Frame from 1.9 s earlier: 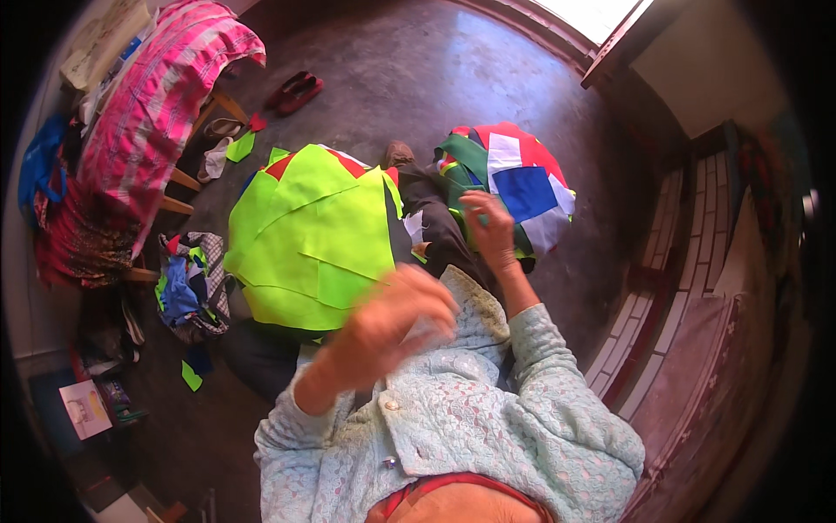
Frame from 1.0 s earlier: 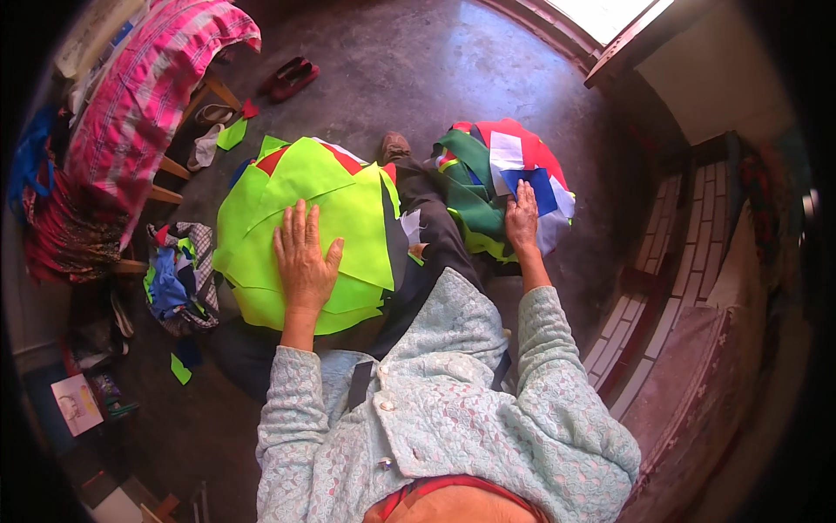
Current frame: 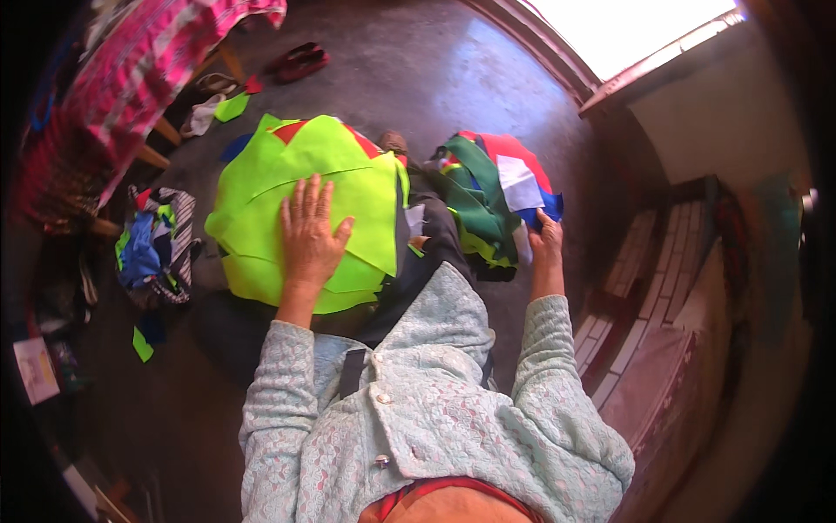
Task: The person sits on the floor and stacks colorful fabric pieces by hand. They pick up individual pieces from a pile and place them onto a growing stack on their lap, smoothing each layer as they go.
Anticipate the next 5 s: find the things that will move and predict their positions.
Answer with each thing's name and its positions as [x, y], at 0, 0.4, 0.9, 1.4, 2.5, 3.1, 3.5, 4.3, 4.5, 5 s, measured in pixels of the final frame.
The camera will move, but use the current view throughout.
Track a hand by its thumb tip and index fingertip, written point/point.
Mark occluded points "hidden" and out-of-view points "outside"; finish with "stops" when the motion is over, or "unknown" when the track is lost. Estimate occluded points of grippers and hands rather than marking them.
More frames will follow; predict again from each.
blue fabric square: [545, 208] [542, 227] [549, 232] [552, 231] [295, 142] stops
white fabric strip: [519, 183] [519, 183] [519, 183] [519, 183] [519, 183] [519, 183] [519, 183] [544, 191] [531, 181] [467, 93]
right hand: [538, 205]/[543, 200] [554, 223]/[552, 217] [569, 229]/[561, 222] [574, 232]/[567, 226] [312, 170]/[296, 152] [307, 200]/[295, 164] [450, 173]/[455, 153] [556, 178]/[549, 173] [547, 174]/[534, 165] [455, 110]/[453, 107]

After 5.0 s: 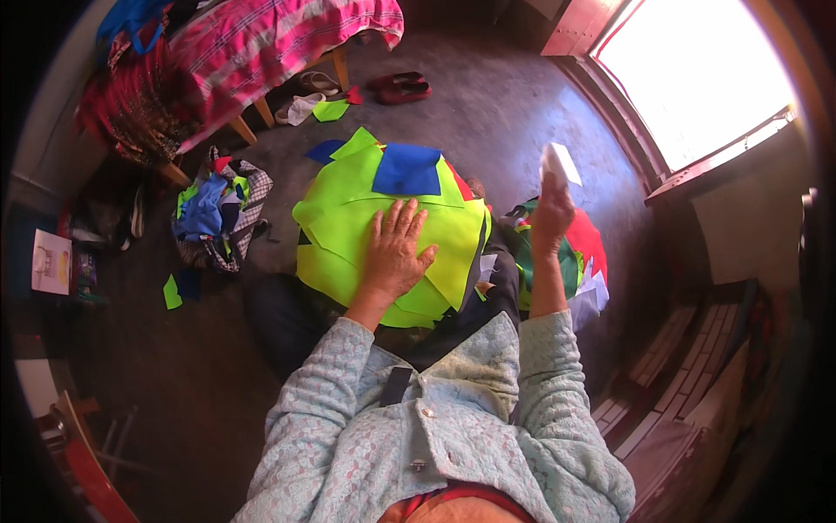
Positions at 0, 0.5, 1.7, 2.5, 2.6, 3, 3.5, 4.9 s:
white fabric strip: [563, 165] [425, 177] [441, 186] [441, 186] [442, 186] [438, 188] [438, 191] [441, 196]
left hand: [433, 248]/[422, 211] [436, 249]/[423, 213] [400, 198]/[397, 192] [398, 193]/[396, 193] [397, 193]/[395, 193] [394, 193]/[392, 191] [409, 175]/[407, 162] [432, 185]/[427, 162]
right hand: [546, 176]/[544, 172] [437, 212]/[437, 183] [493, 287]/[501, 268] [491, 287]/[499, 268] [491, 287]/[499, 268] [490, 287]/[499, 267] [492, 287]/[499, 268] [466, 208]/[481, 208]

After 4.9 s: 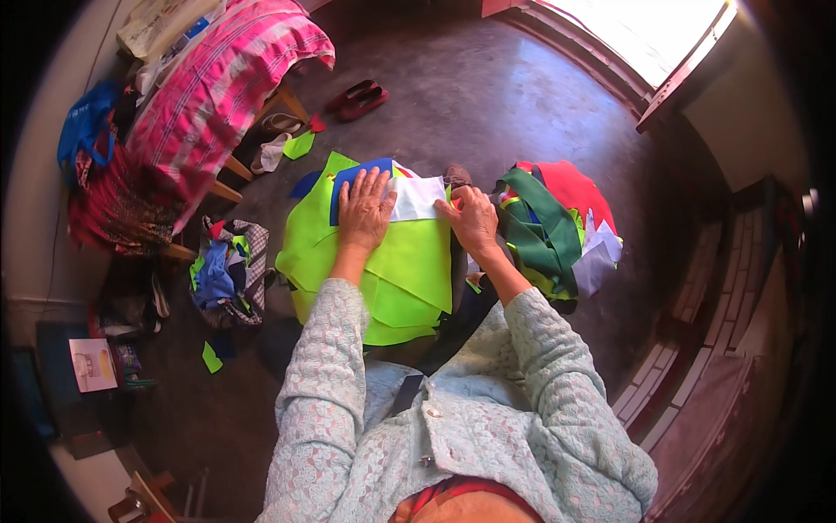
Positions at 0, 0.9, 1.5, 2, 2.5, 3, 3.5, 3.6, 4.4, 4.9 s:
wide lavender fabric piece: [596, 261] [596, 261] [596, 261] [596, 261] [595, 258] [607, 265] [539, 244] [507, 256] [374, 199] [351, 196]

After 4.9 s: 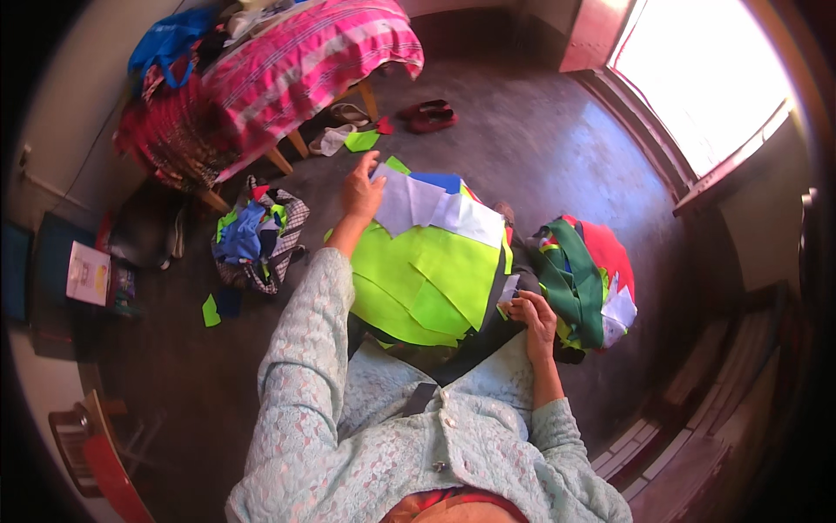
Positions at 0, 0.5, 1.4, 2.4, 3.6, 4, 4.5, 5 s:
pointed lavender fabric piece: [618, 311] [618, 311] [618, 303] [627, 284] [448, 213] [431, 209] [444, 209] [444, 209]
left hand: [387, 180]/[381, 160] [412, 212]/[404, 185] [407, 212]/[401, 186] [420, 213]/[409, 188] [435, 214]/[418, 188] [421, 214]/[408, 188] stops
right hand: [526, 300]/[519, 293] [520, 303]/[513, 295] [597, 316]/[611, 300] [650, 286]/[644, 285] [466, 195]/[477, 168] [428, 227]/[437, 198] [563, 277]/[573, 260] [600, 300]/[613, 303]

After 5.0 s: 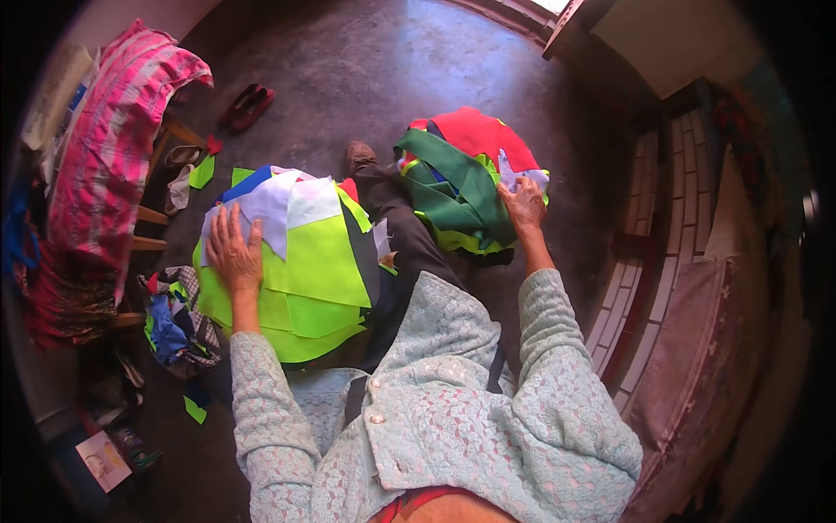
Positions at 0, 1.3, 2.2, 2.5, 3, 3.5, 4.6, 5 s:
white patterned fabric piece: [522, 179] [563, 173] [321, 303] [257, 303] [221, 302] [235, 292] [248, 304] [215, 291]
left hand: [258, 223]/[234, 206] [259, 220]/[234, 203] [325, 319]/[313, 291] [253, 307]/[238, 276] [208, 312]/[183, 266] [219, 283]/[201, 257] [236, 293]/[226, 288] [200, 268]/[195, 259]
right hand: [503, 186]/[519, 180] [599, 181]/[589, 166] [413, 264]/[370, 241] [423, 225]/[407, 214] [421, 232]/[420, 212] [402, 256]/[399, 238] [403, 250]/[401, 241] unknown

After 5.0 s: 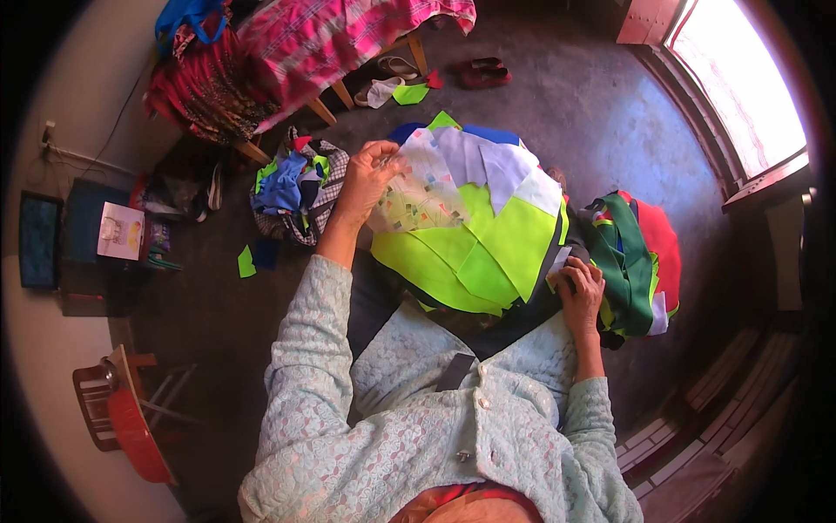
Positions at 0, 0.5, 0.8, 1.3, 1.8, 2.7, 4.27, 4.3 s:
white patterned fabric piece: [417, 190] [411, 189] [426, 188] [426, 167] stops
white fabric square: [658, 314] [658, 314] [658, 314] [658, 314] [658, 312] [686, 315] [480, 158] [480, 158]
left hand: [406, 162]/[403, 151] [375, 160]/[374, 149] [433, 182]/[424, 153] [427, 189]/[421, 158] [421, 188]/[415, 158] [425, 189]/[419, 159] [450, 193]/[435, 161] [450, 193]/[435, 161]

